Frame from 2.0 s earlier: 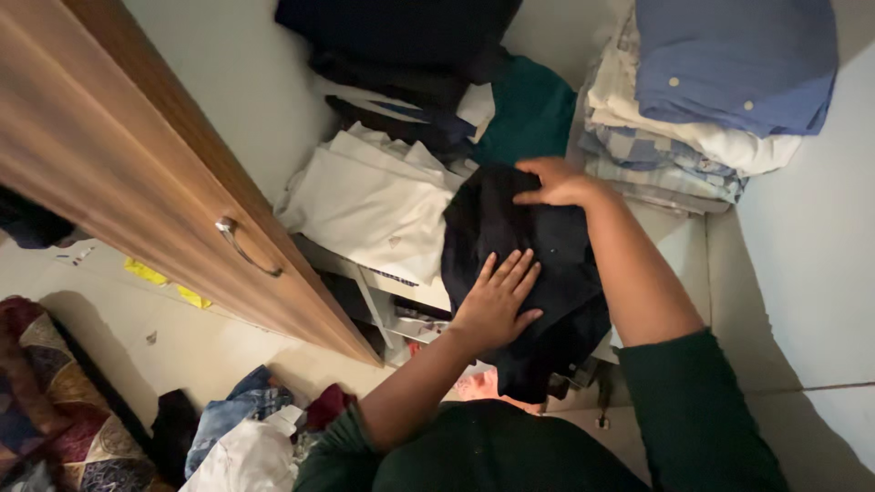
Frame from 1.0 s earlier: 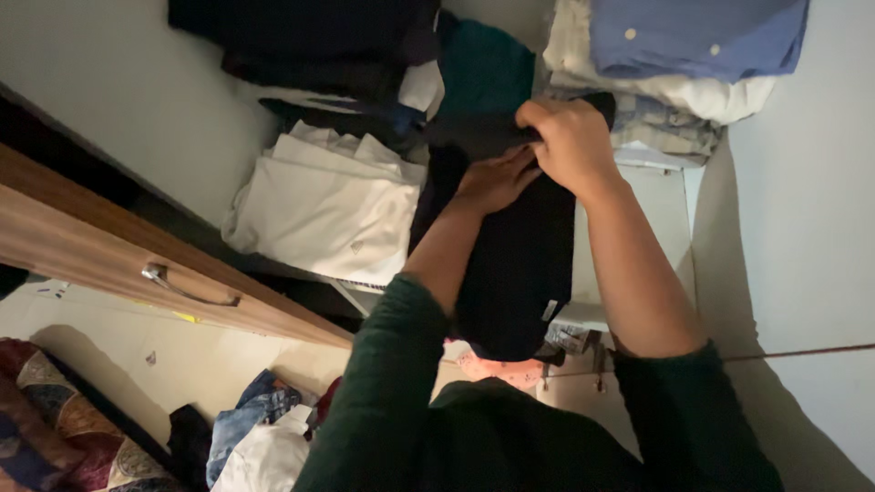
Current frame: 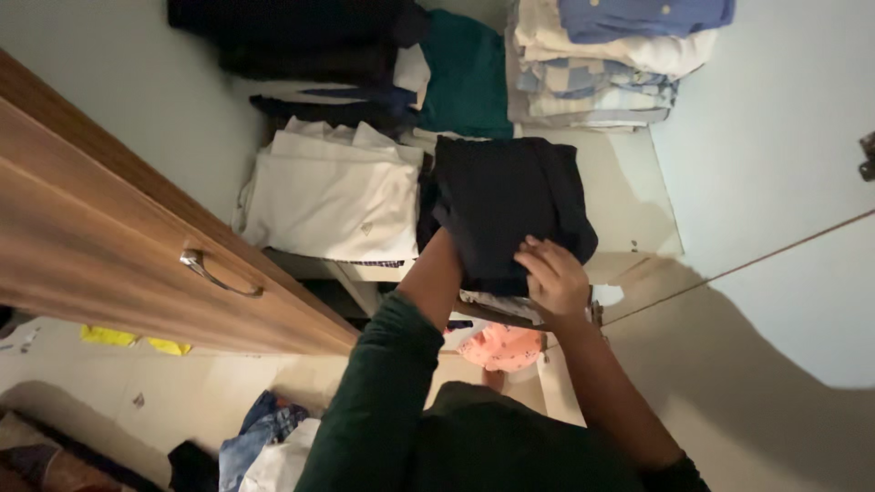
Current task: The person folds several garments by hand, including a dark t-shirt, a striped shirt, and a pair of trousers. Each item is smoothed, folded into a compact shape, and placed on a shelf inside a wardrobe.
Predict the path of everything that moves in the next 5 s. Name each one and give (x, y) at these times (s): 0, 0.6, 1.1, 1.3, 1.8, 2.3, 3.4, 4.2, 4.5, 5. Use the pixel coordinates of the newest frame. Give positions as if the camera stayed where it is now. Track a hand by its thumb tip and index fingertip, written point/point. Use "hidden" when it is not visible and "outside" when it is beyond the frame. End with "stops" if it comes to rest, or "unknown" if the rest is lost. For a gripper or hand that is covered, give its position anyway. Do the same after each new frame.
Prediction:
dark navy t-shirt with small logo: (510, 212) (500, 217) (523, 201) (520, 204) (527, 210) (514, 210) (536, 213) (517, 225) stops
left hand: (526, 216)/(520, 181) (491, 234)/(488, 206) (529, 226)/(527, 206) (495, 231)/(497, 216) (550, 202)/(537, 151) (535, 200)/(523, 160) (536, 128)/(516, 141) (520, 133)/(505, 108) (510, 196)/(508, 160) (479, 194)/(445, 186)
right hand: (533, 261)/(520, 252) (511, 296)/(497, 261) (567, 253)/(538, 216) (553, 268)/(530, 227) (520, 278)/(521, 233) (532, 140)/(547, 135) (624, 139)/(624, 150) (629, 156)/(631, 149) (512, 197)/(532, 164) (554, 232)/(584, 205)

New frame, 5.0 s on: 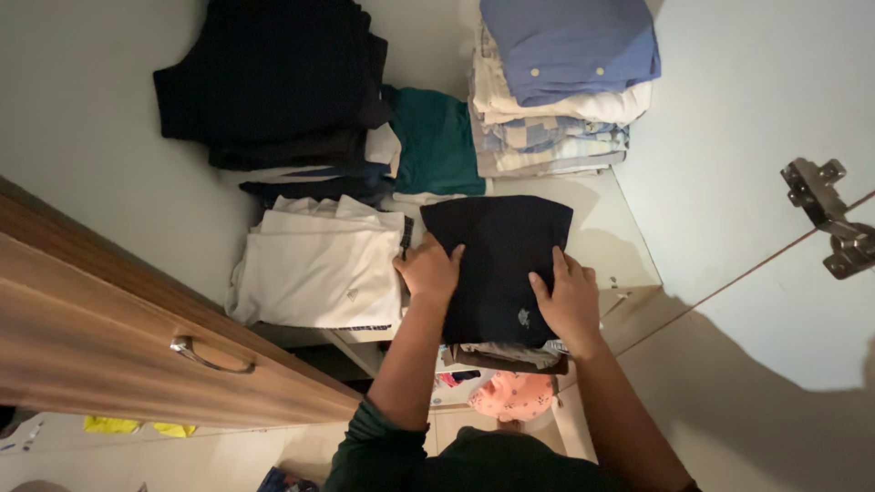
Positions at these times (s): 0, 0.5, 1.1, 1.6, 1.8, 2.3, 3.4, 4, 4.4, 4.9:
dark navy t-shirt with small logo: (498, 268) (518, 284) (594, 184) (573, 121) (561, 67) outside outside outside outside outside
left hand: (460, 249)/(427, 246) (488, 274)/(505, 268) (528, 183)/(556, 151) (508, 127)/(508, 101) (503, 79)/(507, 57) outside outside outside (551, 111)/(560, 69) (481, 240)/(471, 210)
right hand: (534, 277)/(559, 249) (565, 264)/(600, 238) (639, 168)/(597, 155) (649, 129)/(606, 123) (615, 110)/(619, 89) outside outside outside (541, 98)/(554, 59) (491, 236)/(486, 234)

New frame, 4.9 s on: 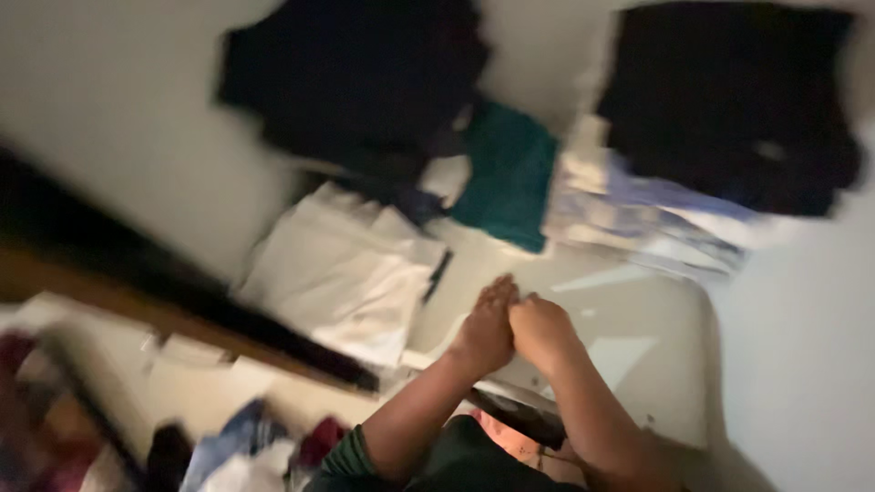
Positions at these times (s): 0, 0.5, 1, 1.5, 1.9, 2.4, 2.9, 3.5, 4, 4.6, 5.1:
white striped shirt: (250, 469) (250, 469) (250, 469) (250, 469) (250, 469) (250, 469) outside outside outside outside outside
left hand: (513, 327)/(514, 288) (407, 435)/(396, 390) outside outside outside outside outside outside outside outside outside
right hand: (524, 329)/(521, 322) (404, 433)/(407, 415) outside outside outside outside outside outside outside outside outside

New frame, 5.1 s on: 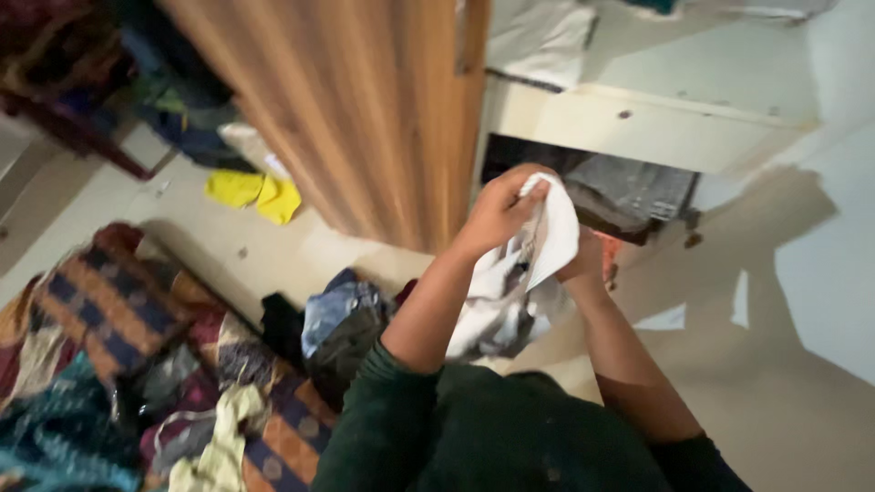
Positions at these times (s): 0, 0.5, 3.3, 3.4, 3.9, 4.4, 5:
white striped shirt: (520, 273) (685, 286) (556, 165) (570, 205) (642, 322) (650, 295) (583, 275)
left hand: (539, 184)/(546, 174) (653, 304)/(652, 263) unknown
right hand: (540, 234)/(549, 217) (726, 222)/(728, 225) (612, 283)/(611, 266) (645, 275)/(646, 259) (672, 271)/(685, 260) (678, 287)/(700, 270) (727, 281)/(721, 284)

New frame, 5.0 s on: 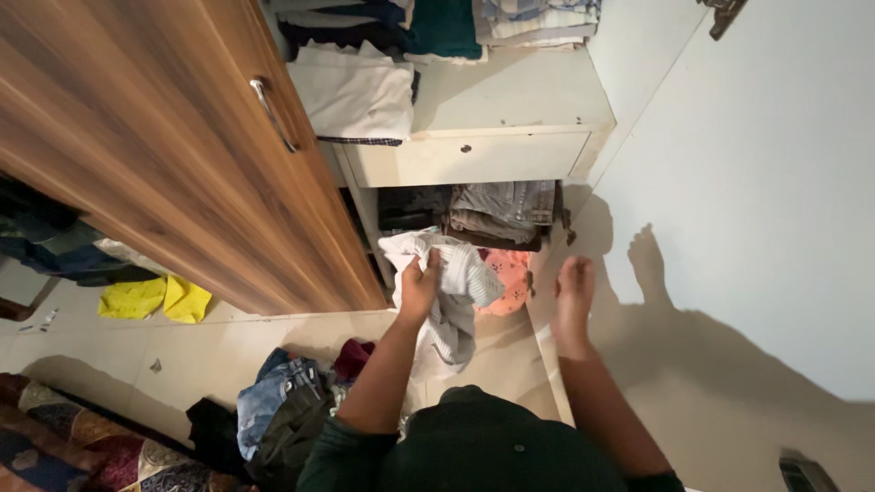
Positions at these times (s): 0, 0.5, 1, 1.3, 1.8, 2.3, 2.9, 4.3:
white striped shirt: (444, 294) (462, 307) (460, 295) (454, 287) (459, 302) (461, 299) (460, 315) (444, 330)
left hand: (436, 255)/(439, 267) (472, 285)/(477, 287) (425, 247)/(418, 248) (424, 247)/(428, 263) (448, 269)/(454, 277) (414, 257)/(414, 275) (447, 313)/(445, 297) (481, 253)/(484, 232)
right hand: (566, 262)/(563, 266) (503, 271)/(511, 257) (541, 268)/(528, 251) (530, 277)/(541, 254) (502, 273)/(522, 250) (541, 272)/(533, 259) (532, 308)/(538, 289) (465, 261)/(461, 251)

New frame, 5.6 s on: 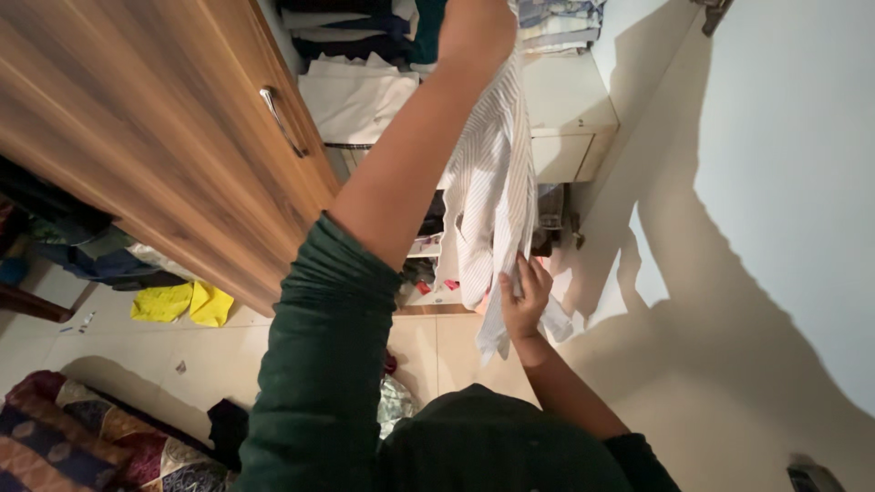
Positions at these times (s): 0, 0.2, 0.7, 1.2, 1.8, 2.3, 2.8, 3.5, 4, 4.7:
white striped shirt: (492, 198) (496, 196) (451, 210) (482, 279) (519, 297) (547, 313) (549, 279) (474, 153) (445, 162) (407, 178)
left hand: (494, 11)/(496, 9) (514, 13)/(523, 0) (398, 48)/(412, 43) (412, 241)/(396, 212) (522, 280)/(510, 242) (522, 320)/(539, 264) (481, 220)/(490, 218) unknown
right hand: (501, 272)/(520, 254) (501, 257)/(529, 243) (543, 249)/(544, 247) (546, 216)/(521, 200) (570, 237)/(548, 226) (615, 248)/(594, 233) (647, 270)/(632, 254) (533, 279)/(541, 270) (508, 280)/(510, 267) (649, 253)/(659, 241)

